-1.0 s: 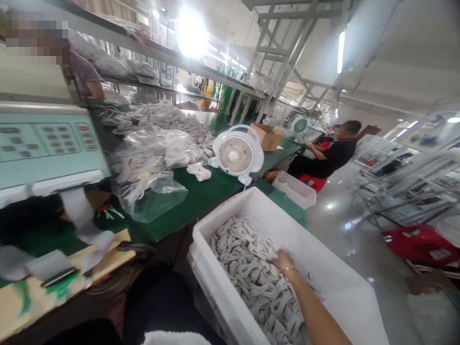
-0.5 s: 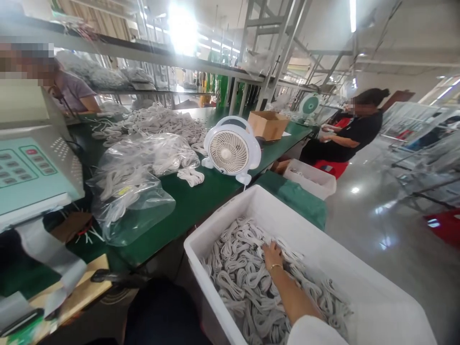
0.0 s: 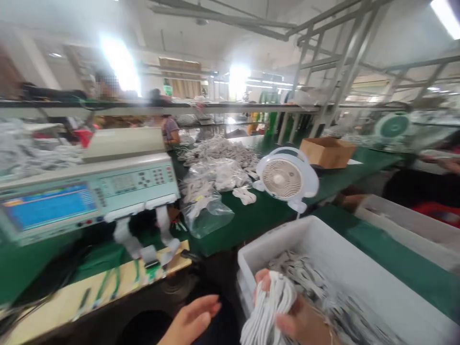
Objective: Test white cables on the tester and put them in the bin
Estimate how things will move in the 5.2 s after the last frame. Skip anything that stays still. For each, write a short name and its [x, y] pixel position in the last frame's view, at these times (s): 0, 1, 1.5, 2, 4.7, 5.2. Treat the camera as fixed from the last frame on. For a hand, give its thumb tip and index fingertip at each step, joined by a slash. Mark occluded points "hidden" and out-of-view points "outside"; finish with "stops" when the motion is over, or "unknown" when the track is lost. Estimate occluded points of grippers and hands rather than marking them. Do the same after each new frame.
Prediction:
coiled white cable: [269, 309] [144, 332] [165, 302] [160, 307] hidden hidden
left hand: [211, 316]/[219, 303] [141, 302]/[142, 298] [146, 284]/[150, 292] [146, 278]/[145, 292] unknown
right hand: [276, 315]/[266, 288] [151, 299]/[152, 295] [157, 275]/[158, 277] [164, 275]/[164, 274] unknown

